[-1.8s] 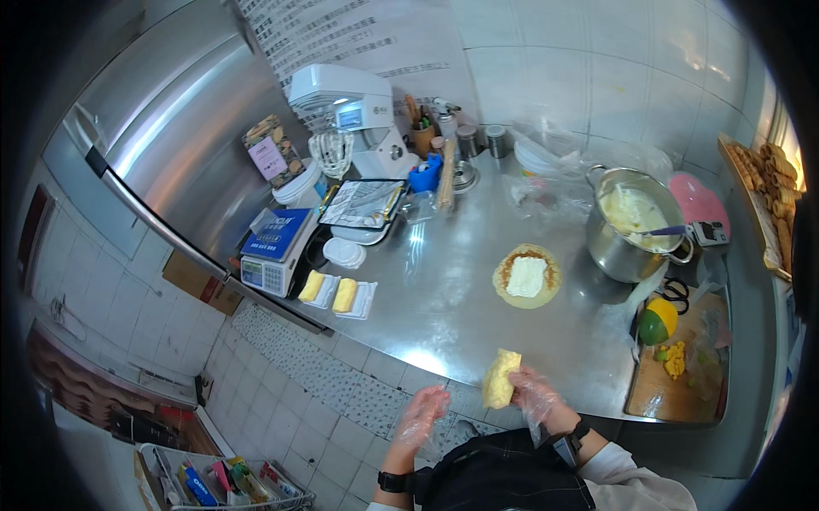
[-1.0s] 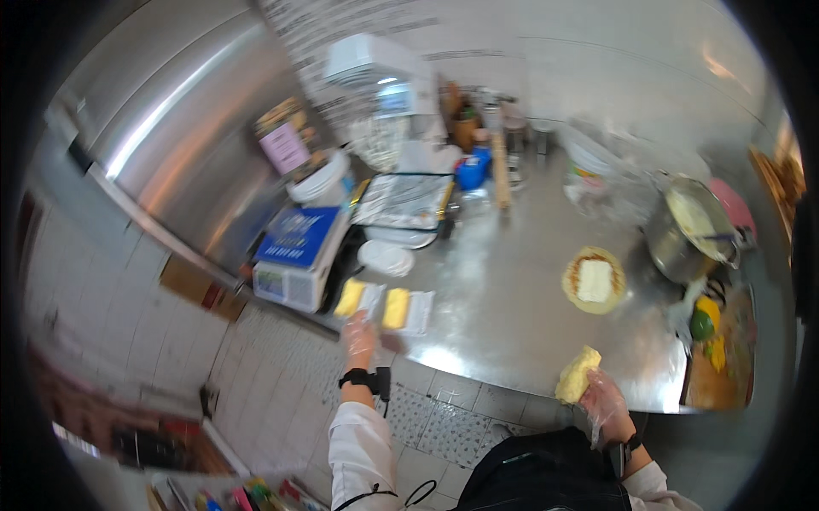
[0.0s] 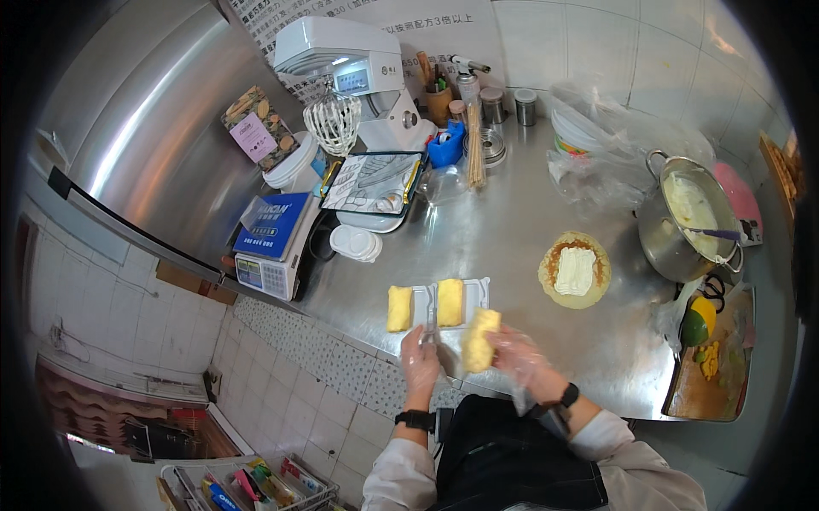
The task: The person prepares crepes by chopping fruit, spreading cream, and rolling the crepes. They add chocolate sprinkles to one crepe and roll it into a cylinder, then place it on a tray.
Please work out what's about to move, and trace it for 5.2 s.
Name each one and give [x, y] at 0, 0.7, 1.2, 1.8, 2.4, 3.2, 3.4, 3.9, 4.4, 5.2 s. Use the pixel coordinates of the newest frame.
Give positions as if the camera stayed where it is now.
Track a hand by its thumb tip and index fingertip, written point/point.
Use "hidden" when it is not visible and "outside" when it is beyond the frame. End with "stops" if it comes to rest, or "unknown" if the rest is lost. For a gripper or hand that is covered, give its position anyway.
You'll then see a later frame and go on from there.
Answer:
speckled yellow rolled crepe: [480, 340] [434, 308] [433, 311] [427, 311] [427, 319] [421, 315] [427, 315] [422, 317] [418, 316] [427, 312]
left hand: [424, 345]/[414, 327] [409, 331]/[394, 301] [427, 342]/[393, 303] [423, 340]/[417, 303] [434, 341]/[411, 306] [411, 325]/[405, 300] [424, 340]/[421, 309] [398, 320]/[387, 297] [403, 325]/[394, 303] [430, 342]/[430, 310]
right hand: [489, 332]/[482, 324] [430, 301]/[452, 289] [430, 305]/[444, 294] [426, 312]/[442, 301] [426, 296]/[424, 291] [429, 310]/[442, 297] [439, 309]/[448, 296] [427, 310]/[438, 291] [416, 323]/[425, 294] [433, 319]/[446, 307]

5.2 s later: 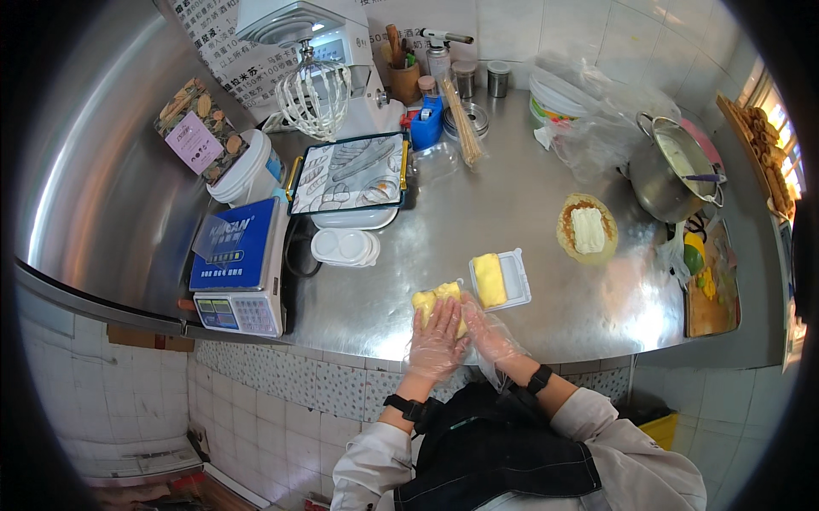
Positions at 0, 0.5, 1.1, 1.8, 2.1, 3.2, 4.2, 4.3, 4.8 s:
left hand: [465, 337]/[454, 303] [432, 335]/[404, 313] [450, 345]/[430, 309] [451, 340]/[449, 307] [447, 345]/[453, 315] [426, 339]/[409, 314] [547, 336]/[570, 328] [584, 326]/[597, 323] [609, 320]/[610, 313]
right hand: [466, 312]/[467, 295] [460, 300]/[461, 289] [469, 320]/[466, 307] [474, 326]/[467, 310] [480, 331]/[470, 328] [436, 296]/[431, 282] [600, 319]/[599, 318] [628, 310]/[628, 309] [701, 294]/[702, 291]

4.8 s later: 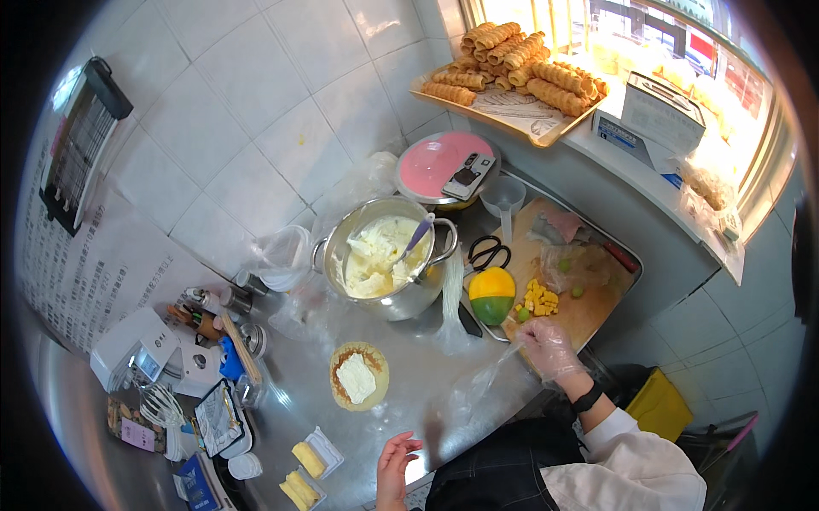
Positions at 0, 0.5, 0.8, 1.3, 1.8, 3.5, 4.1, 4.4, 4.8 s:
left hand: [407, 445]/[413, 433] [447, 419]/[441, 403] [454, 447]/[449, 439] [417, 419]/[416, 422] [428, 435]/[415, 423] outside outside unknown
right hand: [521, 336]/[522, 330] [484, 426]/[460, 413] [482, 460]/[455, 448] [515, 388]/[493, 387] [709, 469]/outside [519, 395]/[525, 397] outside outside unknown

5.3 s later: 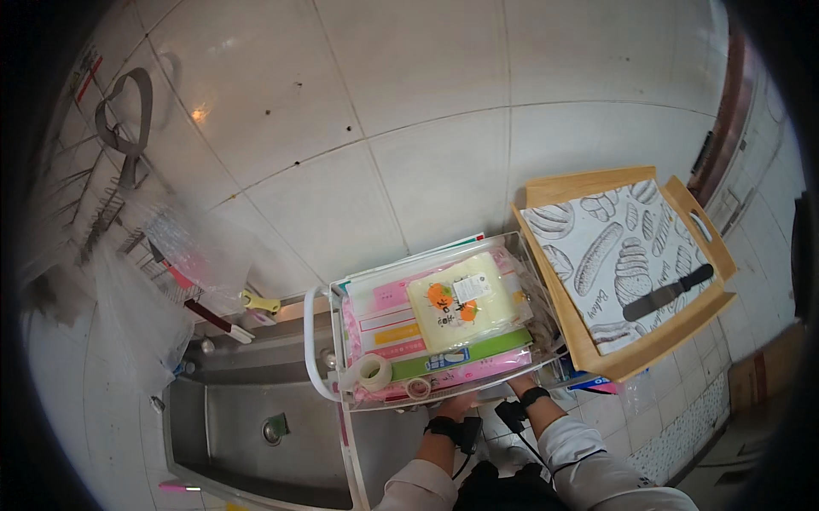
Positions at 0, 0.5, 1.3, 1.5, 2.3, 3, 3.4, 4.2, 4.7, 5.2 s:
blue Oreo crumb bag: [504, 373] [501, 388] outside outside hidden hidden hidden hidden hidden hidden
left hand: [478, 381]/[474, 365] [466, 371]/[459, 357] outside outside unknown
right hand: [497, 356]/[500, 346] [521, 364]/[523, 355] outside outside unknown

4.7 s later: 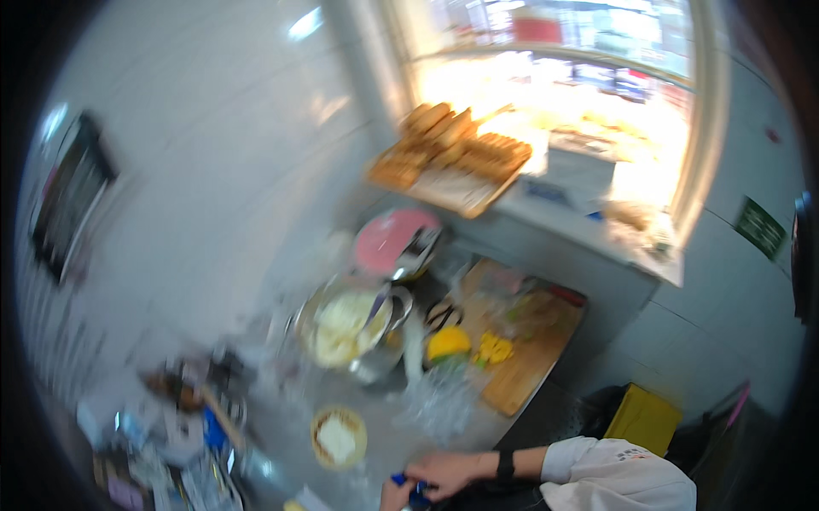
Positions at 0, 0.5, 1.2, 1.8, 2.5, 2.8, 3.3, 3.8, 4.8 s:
blue Oreo crumb bag: [412, 489] [439, 489] [399, 503] [392, 499] [384, 507] [386, 505] [395, 497] stops
black binder clip: [424, 479] [430, 481] [410, 435] hidden hidden hidden hidden hidden hidden
left hand: [414, 476]/[416, 475] [427, 487]/[427, 486] [372, 502]/[372, 497] [367, 509]/[366, 492] outside outside/[369, 508] [392, 509]/[385, 502] [387, 505]/[386, 502] [384, 500]/[380, 504]
right hand: [429, 495]/[413, 479] [435, 479]/[437, 474] [413, 434]/[418, 419] [389, 467]/[391, 463] [396, 488]/[382, 474] [393, 484]/[386, 479] [396, 485]/[377, 483] [402, 476]/[375, 487] [409, 485]/[394, 490]

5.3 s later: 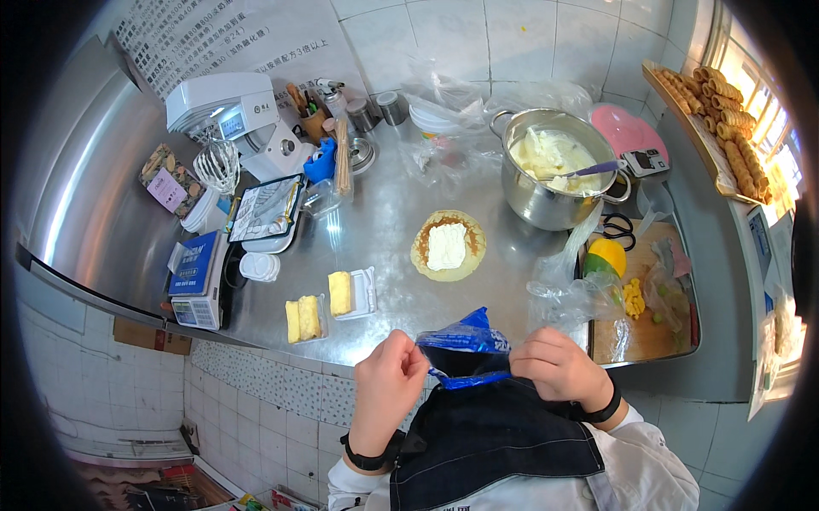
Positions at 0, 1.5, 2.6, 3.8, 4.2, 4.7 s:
blue Oreo crumb bag: [466, 351] [458, 356] [482, 291] [503, 266] [504, 267] [498, 261]
left hand: [419, 352]/[409, 355] [428, 369]/[389, 296] [473, 315]/[476, 281] [470, 259]/[515, 256] [480, 258]/[514, 255] [468, 261]/[507, 250]
right hand: [526, 372]/[518, 367] [470, 337]/[452, 326] [505, 253]/[488, 237] [464, 214]/[472, 219] [464, 213]/[470, 220] [462, 206]/[463, 218]

